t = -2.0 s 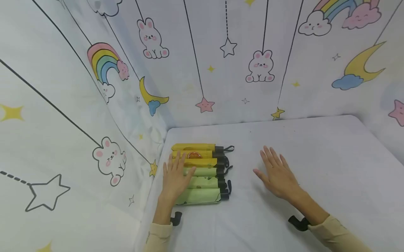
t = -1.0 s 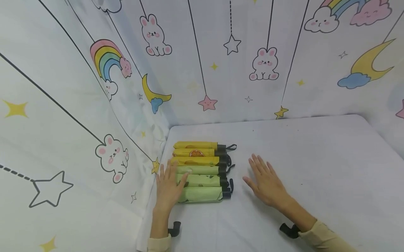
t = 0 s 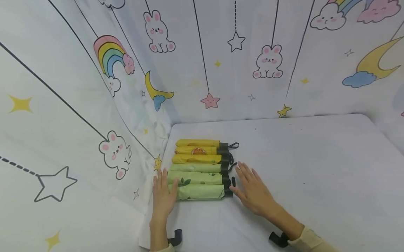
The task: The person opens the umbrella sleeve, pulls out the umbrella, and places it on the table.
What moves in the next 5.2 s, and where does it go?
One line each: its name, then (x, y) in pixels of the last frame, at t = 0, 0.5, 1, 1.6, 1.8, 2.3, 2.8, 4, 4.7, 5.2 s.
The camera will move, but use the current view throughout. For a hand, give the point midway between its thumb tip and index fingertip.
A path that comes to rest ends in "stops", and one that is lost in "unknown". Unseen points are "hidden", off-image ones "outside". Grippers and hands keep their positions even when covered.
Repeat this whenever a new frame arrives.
left hand: (171, 175) (167, 180) (165, 187) (167, 194) stops
right hand: (235, 177) (230, 183) (230, 185) (230, 190) (230, 190) (229, 192) (228, 192) (232, 189) (240, 188) (244, 188)

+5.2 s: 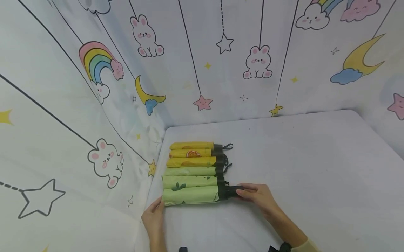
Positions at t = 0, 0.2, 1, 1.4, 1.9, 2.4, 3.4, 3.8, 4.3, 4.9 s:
black and red folded umbrella: (230, 192) (231, 192) (236, 192) (238, 192) (240, 193) (242, 192) (246, 192) (249, 193) (252, 196) (256, 199)
right hand: (239, 189) (241, 189) (249, 190) (251, 189) (254, 190) (256, 190) (271, 192) (277, 193) (284, 196) (291, 199)

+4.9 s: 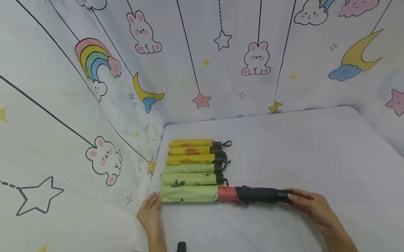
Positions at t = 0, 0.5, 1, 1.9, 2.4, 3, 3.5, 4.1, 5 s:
left hand: (158, 195) (157, 196) (159, 196) (154, 191) (155, 183) (157, 177) (160, 175) stops
right hand: (289, 196) (294, 196) (294, 197) (288, 183) (272, 173) (254, 170) (239, 169) (226, 173) (223, 180)

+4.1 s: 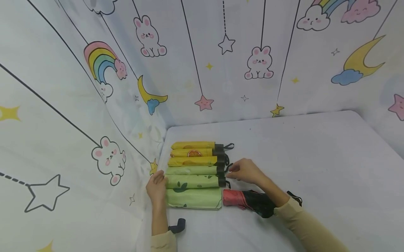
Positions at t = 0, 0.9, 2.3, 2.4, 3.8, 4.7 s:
right hand: (229, 175) (225, 182) (223, 179) (222, 178) (219, 173) (227, 172)

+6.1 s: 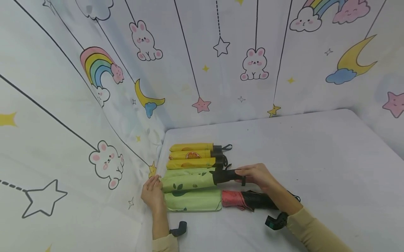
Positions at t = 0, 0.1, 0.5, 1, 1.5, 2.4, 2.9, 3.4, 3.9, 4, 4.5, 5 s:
black and yellow folded umbrella: (227, 176) (228, 176) (230, 175) (231, 175) (234, 176) (243, 176) (246, 176) (251, 179) (256, 181) (257, 182) (259, 184) (260, 185)
right hand: (237, 172) (238, 172) (241, 171) (245, 170) (252, 171) (267, 172) (275, 173) (282, 177) (289, 179) (290, 179) stops

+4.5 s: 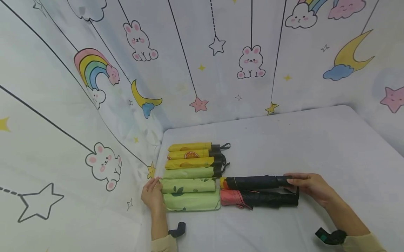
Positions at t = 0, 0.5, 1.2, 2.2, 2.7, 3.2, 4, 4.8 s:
left hand: (158, 182) (158, 181) (156, 177) (160, 171) (161, 170) (164, 169) (164, 174) (163, 174)
right hand: (288, 179) (289, 179) (284, 172) (253, 160) (239, 161) (230, 165) (221, 176) (217, 169)

